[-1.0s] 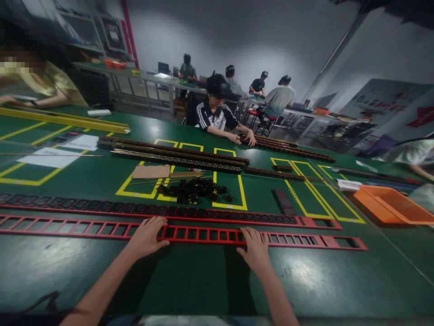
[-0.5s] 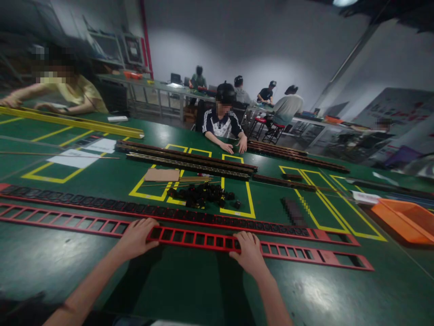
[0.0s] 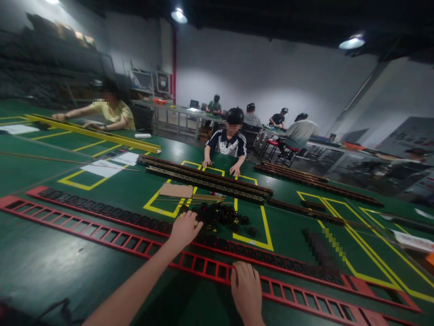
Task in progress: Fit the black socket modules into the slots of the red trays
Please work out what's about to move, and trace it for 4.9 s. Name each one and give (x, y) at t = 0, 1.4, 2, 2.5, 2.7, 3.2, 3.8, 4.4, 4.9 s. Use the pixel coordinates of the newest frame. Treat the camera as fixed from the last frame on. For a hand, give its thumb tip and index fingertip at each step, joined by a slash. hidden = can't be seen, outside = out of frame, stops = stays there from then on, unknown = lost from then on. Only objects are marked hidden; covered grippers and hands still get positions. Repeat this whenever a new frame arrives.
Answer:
black socket module: hidden (215, 267) (219, 265) (221, 267) (221, 264) (217, 254) (212, 266) (210, 267) (209, 267)
left hand: (200, 222)/(197, 220) (203, 269)/(217, 255) (213, 267)/(214, 258) (211, 264)/(214, 263) (212, 268)/(217, 264) (209, 262)/(213, 245) (205, 272)/(214, 262) (204, 272)/(207, 263) (205, 272)/(207, 262)
right hand: (236, 269)/(231, 266) (219, 273)/(217, 260) (226, 276)/(226, 259) (230, 272)/(226, 259) (228, 270)/(224, 260) (226, 270)/(219, 258) (217, 277)/(215, 257) stops

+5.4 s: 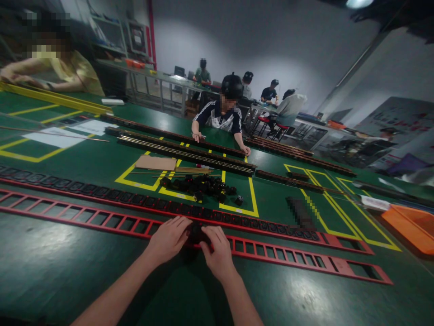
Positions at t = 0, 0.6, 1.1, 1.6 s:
left hand: (187, 233)/(192, 228) (192, 248)/(197, 228) (190, 242)/(199, 227) (192, 242)/(197, 224)
right hand: (204, 241)/(199, 229) (202, 243)/(198, 233) (202, 244)/(200, 241) (203, 243)/(198, 232)

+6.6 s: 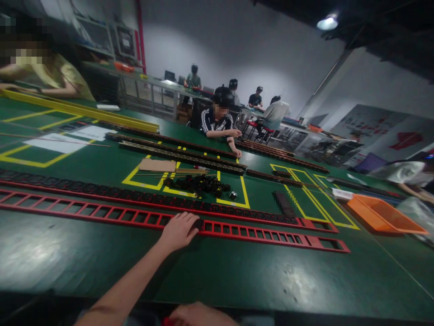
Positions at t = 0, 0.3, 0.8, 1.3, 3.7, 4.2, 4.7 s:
right hand: outside (203, 225)/(201, 222) (199, 229)/(199, 219) (199, 229)/(199, 221) unknown

